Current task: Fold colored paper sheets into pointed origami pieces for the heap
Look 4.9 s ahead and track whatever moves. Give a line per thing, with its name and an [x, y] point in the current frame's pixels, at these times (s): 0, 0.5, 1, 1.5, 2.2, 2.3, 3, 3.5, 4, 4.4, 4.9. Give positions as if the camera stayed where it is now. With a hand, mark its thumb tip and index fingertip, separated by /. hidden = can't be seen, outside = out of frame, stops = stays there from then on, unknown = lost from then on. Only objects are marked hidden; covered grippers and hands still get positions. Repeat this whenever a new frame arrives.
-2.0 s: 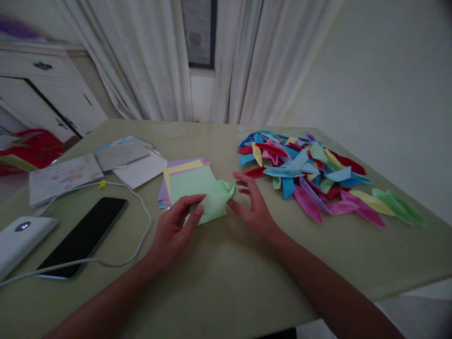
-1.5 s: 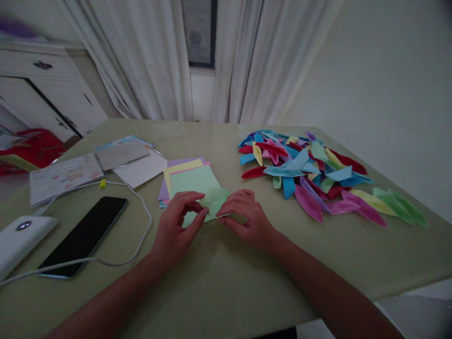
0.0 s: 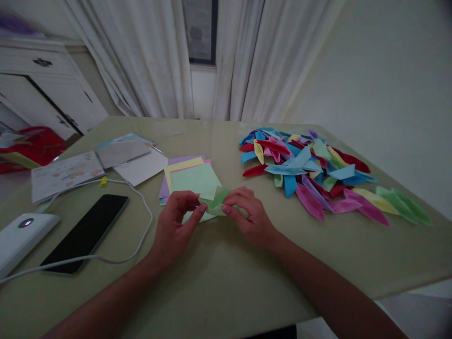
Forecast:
light green origami paper: [216, 201] [214, 204] [213, 199] [214, 199] [214, 198] [214, 198] [217, 207] [217, 207] [217, 207] [221, 208] [218, 227]
left hand: [204, 207]/[199, 199] [203, 205]/[204, 200] [202, 204]/[198, 195] [204, 208]/[203, 193] [206, 211]/[206, 197] [205, 209]/[204, 196] [214, 219]/[211, 204] [213, 222]/[211, 204] [212, 220]/[213, 209] [212, 221]/[216, 214] [207, 222]/[208, 211]
right hand: [223, 207]/[222, 211] [222, 204]/[222, 210] [221, 206]/[223, 213] [219, 212]/[219, 212] [219, 212]/[219, 211] [218, 213]/[220, 209] [225, 209]/[221, 199] [219, 216]/[220, 217] [221, 218]/[222, 214] [221, 218]/[223, 208] [225, 214]/[225, 210]

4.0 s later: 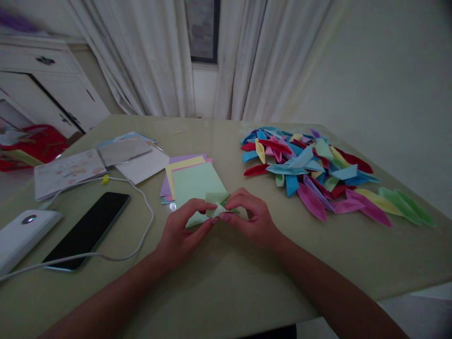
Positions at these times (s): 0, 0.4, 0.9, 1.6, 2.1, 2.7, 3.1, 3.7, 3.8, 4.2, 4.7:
light green origami paper: [218, 206] [222, 207] [219, 226] [218, 231] [220, 232] [216, 234] [216, 233] [220, 243] [219, 244] [218, 201] [221, 188]
left hand: [213, 219]/[214, 208] [213, 220]/[217, 213] [208, 221]/[209, 210] [214, 217]/[217, 212] [214, 217]/[215, 214] [215, 216]/[213, 210] [215, 214]/[216, 214] [218, 217]/[218, 220] [217, 216]/[217, 219] [211, 206]/[202, 196] [212, 207]/[205, 197]
right hand: [222, 217]/[223, 213] [222, 217]/[224, 207] [226, 213]/[227, 209] [226, 209]/[229, 208] [225, 209]/[227, 208] [224, 210]/[227, 213] [221, 210]/[224, 200] [220, 210]/[221, 210] [219, 210]/[220, 211] [218, 210]/[219, 204] [231, 192]/[242, 184]

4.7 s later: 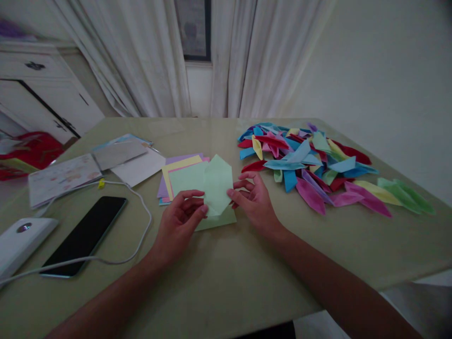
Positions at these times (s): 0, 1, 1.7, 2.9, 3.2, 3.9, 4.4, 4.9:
light green origami paper: [218, 186] [212, 203] [215, 217] [212, 199] [212, 198] [211, 200] [216, 200] [217, 204]
left hand: [209, 206]/[203, 196] [218, 225]/[219, 194] [219, 232]/[223, 211] [207, 213]/[204, 207] [200, 212]/[200, 203] [207, 213]/[202, 196] [206, 211]/[209, 199] [209, 210]/[210, 201]
right hand: [228, 190]/[239, 181] [217, 213]/[218, 212] [216, 225]/[212, 219] [216, 217]/[218, 196] [215, 214]/[220, 206] [214, 223]/[212, 211] [215, 215]/[216, 204] [215, 221]/[215, 214]

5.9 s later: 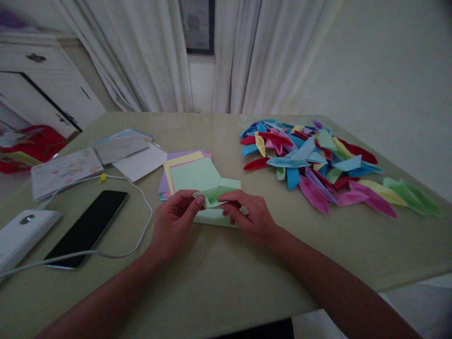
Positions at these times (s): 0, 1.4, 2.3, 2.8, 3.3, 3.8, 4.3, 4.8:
light green origami paper: [215, 196] [221, 207] [221, 212] [219, 206] [217, 203] [218, 192] stops
left hand: [205, 198]/[203, 196] [210, 205]/[204, 201] [209, 205]/[208, 202] [213, 205]/[210, 205] [202, 195]/[202, 197] [201, 193]/[200, 194] [201, 194]/[197, 185] [205, 197]/[200, 189]
right hand: [223, 207]/[216, 202] [217, 214]/[218, 210] [219, 206]/[223, 198] [218, 203]/[224, 206] [217, 206]/[223, 206] [232, 182]/[237, 187] [235, 179]/[234, 184] [236, 180]/[242, 177]

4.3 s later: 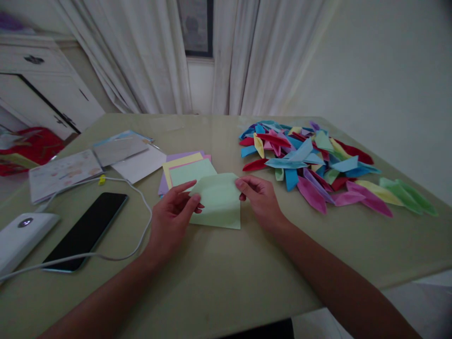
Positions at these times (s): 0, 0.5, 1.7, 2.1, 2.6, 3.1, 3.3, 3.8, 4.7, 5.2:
left hand: [201, 196]/[197, 186] [205, 199]/[199, 190] [200, 196]/[202, 200] [204, 198]/[203, 199] [208, 206]/[207, 195] [206, 200]/[207, 197] [202, 195]/[201, 198] [207, 201]/[201, 204] [206, 200]/[207, 203] [208, 202]/[206, 201]
right hand: [235, 181]/[234, 185] [235, 181]/[242, 178] [231, 186]/[229, 194] [228, 192]/[231, 198] [228, 195]/[232, 199] [231, 187]/[231, 187] [225, 196]/[227, 191] [228, 195]/[231, 189] [227, 196]/[228, 193] [225, 198]/[228, 194]

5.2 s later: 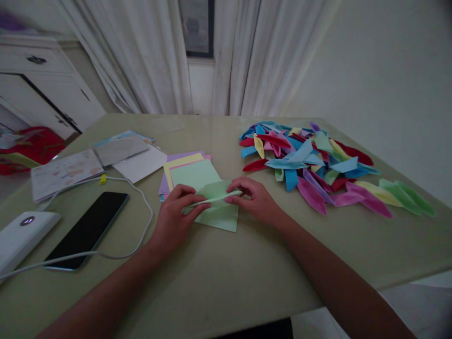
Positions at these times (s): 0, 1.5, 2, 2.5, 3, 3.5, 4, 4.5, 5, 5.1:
left hand: [208, 202]/[206, 201] [193, 202]/[202, 196] [203, 201]/[204, 192] [205, 204]/[205, 190] [207, 206]/[212, 197] [207, 205]/[209, 201] [209, 207]/[209, 205] [208, 204]/[208, 199] [207, 203]/[207, 198] [206, 202]/[202, 188]
right hand: [225, 198]/[228, 194] [229, 200]/[229, 191] [226, 200]/[227, 191] [221, 209]/[222, 199] [222, 204]/[226, 200] [221, 203]/[224, 192] [221, 206]/[224, 198] [225, 203]/[226, 197] [226, 198]/[229, 191] [228, 195]/[231, 190]

